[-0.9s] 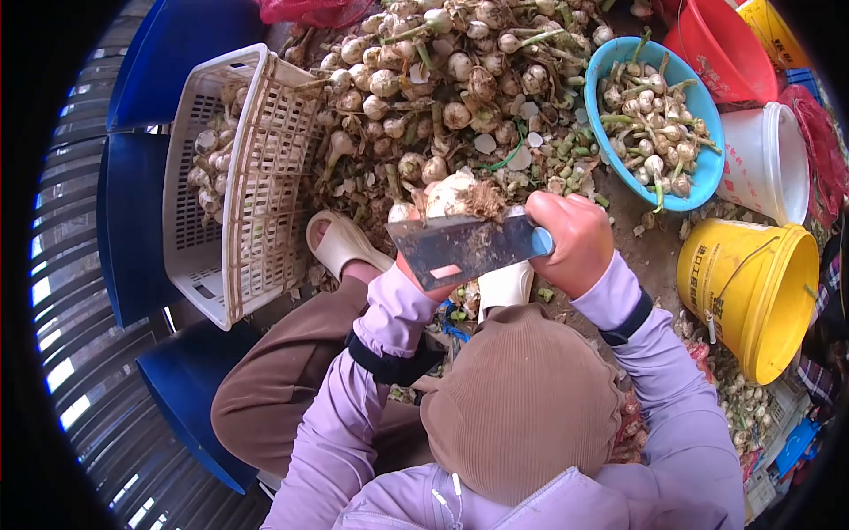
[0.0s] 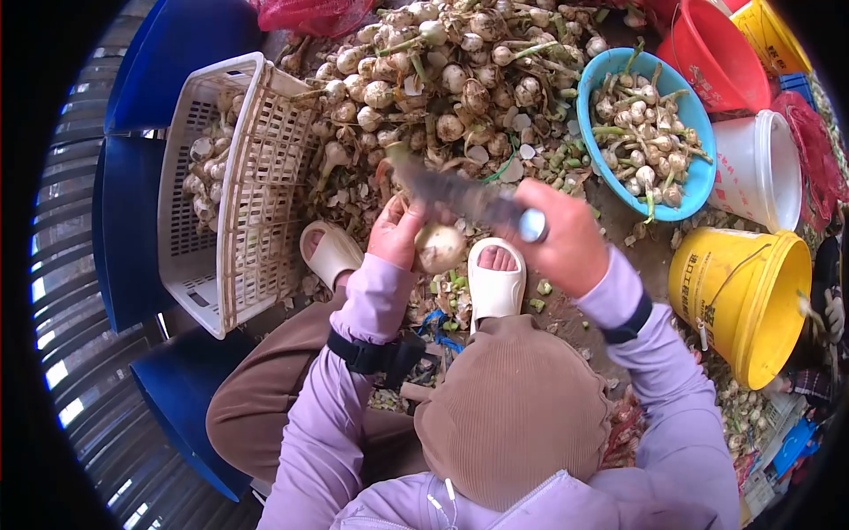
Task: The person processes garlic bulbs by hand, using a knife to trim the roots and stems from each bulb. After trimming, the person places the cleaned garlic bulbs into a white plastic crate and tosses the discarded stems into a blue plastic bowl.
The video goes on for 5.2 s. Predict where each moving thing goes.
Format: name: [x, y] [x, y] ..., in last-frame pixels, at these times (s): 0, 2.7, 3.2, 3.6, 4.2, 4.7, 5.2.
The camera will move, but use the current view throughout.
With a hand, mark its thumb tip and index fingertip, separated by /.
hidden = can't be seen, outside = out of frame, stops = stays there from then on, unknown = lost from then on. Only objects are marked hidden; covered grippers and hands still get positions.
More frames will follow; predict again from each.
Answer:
cleaver with blue handle: [467, 199] [418, 230] [463, 191] [490, 131] [503, 116] [562, 136] [464, 243]
garlic bulb: [439, 246] [462, 209] [425, 227] [311, 180] hidden hidden hidden
garlic bulb: [478, 130] [478, 130] [478, 130] [478, 130] [471, 127] [453, 195] [458, 202]
left hand: [422, 198]/[436, 195] [500, 254]/[472, 185] [441, 210]/[444, 203] [326, 174]/[311, 144] [435, 215]/[428, 198] [481, 221]/[421, 143] [488, 237]/[450, 175]
right hand: [489, 239]/[505, 215] [466, 262]/[484, 220] [506, 217]/[523, 213] [503, 177]/[522, 167] [488, 126]/[492, 110] [514, 209]/[521, 188] [521, 256]/[536, 229]

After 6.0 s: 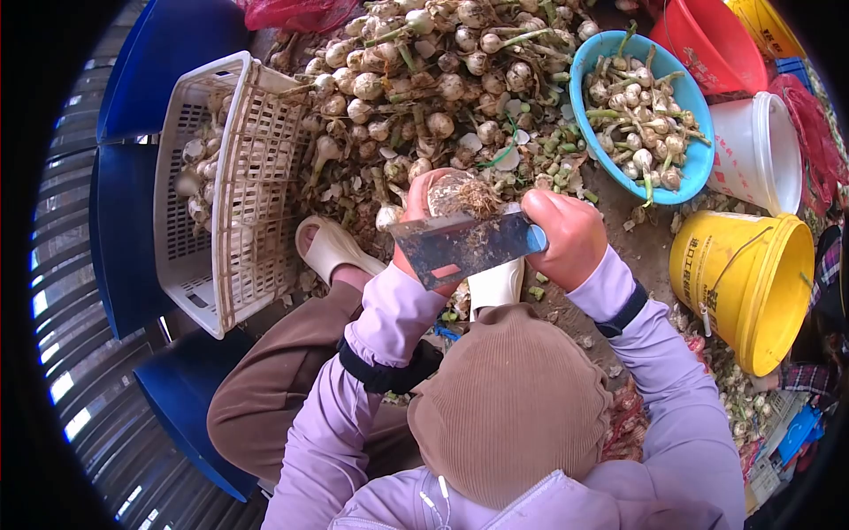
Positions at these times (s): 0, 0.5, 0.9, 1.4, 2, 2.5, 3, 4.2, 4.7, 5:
cleaver with blue handle: [468, 246] [445, 242] [522, 145] [435, 211] [497, 148] [483, 129] [442, 237] [449, 184] [470, 191] [426, 163]
garlic bulb: [458, 199] [432, 200] [438, 225] [441, 225] [388, 222] hidden hidden hidden hidden hidden
garlic bulb: [488, 132] [488, 132] [488, 132] [488, 132] [488, 132] [474, 136] [455, 190] [459, 218] [428, 203] [417, 198]
left hand: [485, 230]/[444, 172] [466, 241]/[423, 174] [490, 258]/[434, 185] [420, 184]/[442, 181] [416, 206]/[415, 183] [369, 200]/[342, 142] [467, 208]/[454, 171] [482, 249]/[472, 205] [410, 163]/[429, 155] [434, 191]/[435, 174]
right hand: [511, 232]/[528, 212] [509, 244]/[517, 216] [532, 191]/[546, 176] [469, 228]/[490, 204] [513, 184]/[525, 176] [479, 145]/[482, 126] [504, 245]/[517, 219] [481, 236]/[504, 208] [499, 228]/[509, 201] [482, 200]/[497, 193]

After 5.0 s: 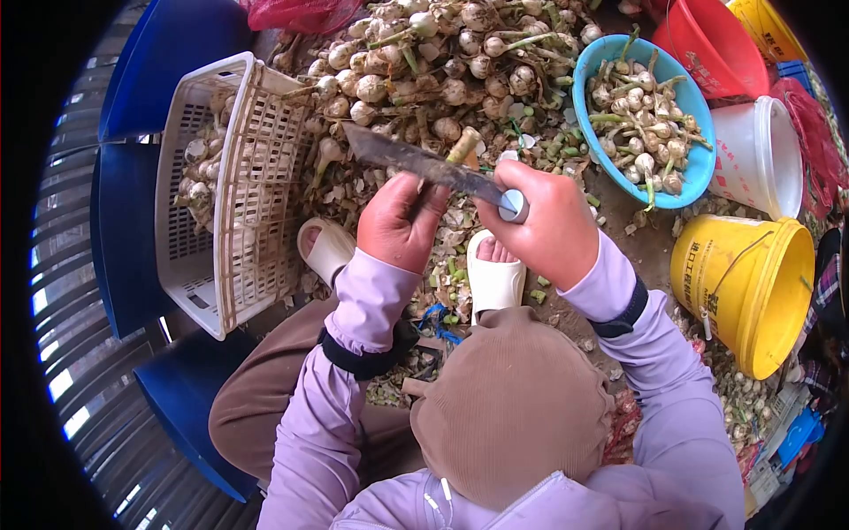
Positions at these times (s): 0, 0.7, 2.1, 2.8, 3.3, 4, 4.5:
cleaver with blue handle: [431, 167] [464, 159] [463, 247] [554, 157] [426, 236] [548, 193] [546, 173]
garlic bulb: [392, 219] [393, 219] [454, 202] [417, 247] [473, 177] [298, 221] hidden
left hand: [439, 195]/[440, 178] [401, 226]/[380, 191] [490, 259]/[455, 180] [457, 306]/[429, 197] [408, 220]/[429, 179] [319, 208]/[311, 181] [435, 202]/[400, 177]
right hand: [487, 204]/[501, 197] [481, 203]/[501, 193] [524, 240]/[535, 220] [570, 189]/[571, 184] [478, 236]/[487, 193] [533, 204]/[549, 200] [547, 215]/[563, 210]

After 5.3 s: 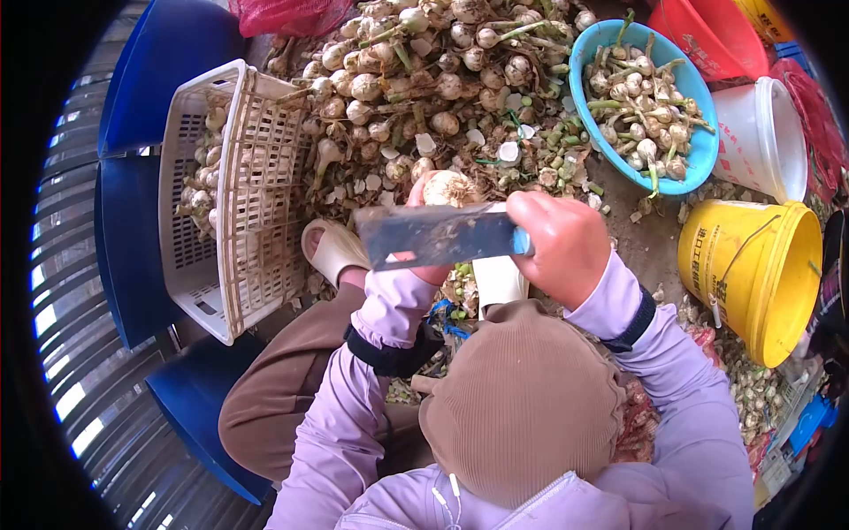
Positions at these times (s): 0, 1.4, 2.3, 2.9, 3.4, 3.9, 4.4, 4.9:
cleaver with blue handle: [442, 236] [432, 245] [407, 217] [459, 163] [542, 201] [441, 221] [434, 234] [502, 162]
garlic bulb: [451, 192] [452, 192] [459, 179] [412, 213] hidden hidden hidden hidden
garlic bulb: hidden hidden hidden hidden [412, 214] [446, 186] [445, 189] [437, 217]
left hand: [470, 217]/[434, 170] [482, 224]/[449, 172] [417, 200]/[427, 187] [410, 195]/[426, 181] [417, 213]/[375, 189] [451, 199]/[419, 165] [463, 222]/[423, 167] [473, 245]/[449, 193]
right hand: [516, 240]/[519, 219] [519, 239]/[518, 219] [476, 221]/[480, 189] [504, 202]/[522, 202] [515, 206]/[537, 203] [502, 233]/[507, 209] [511, 234]/[511, 213] [535, 205]/[550, 192]

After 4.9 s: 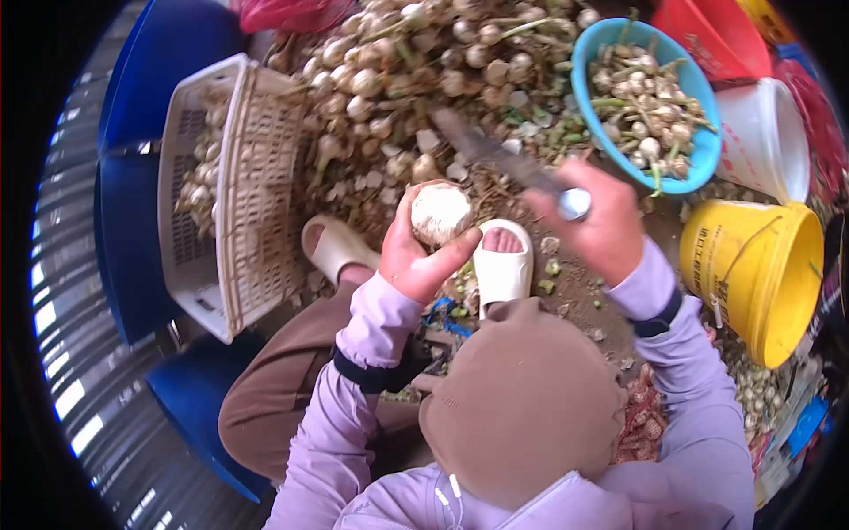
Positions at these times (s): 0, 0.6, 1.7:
cleaver with blue handle: [507, 159] [466, 159] [583, 172]
garlic bulb: [440, 213] [407, 192] hidden
left hand: [477, 242]/[453, 190] [424, 179]/[427, 172] [344, 152]/[317, 142]
right hand: [540, 202]/[555, 190] [509, 200]/[527, 186] [580, 196]/[602, 201]

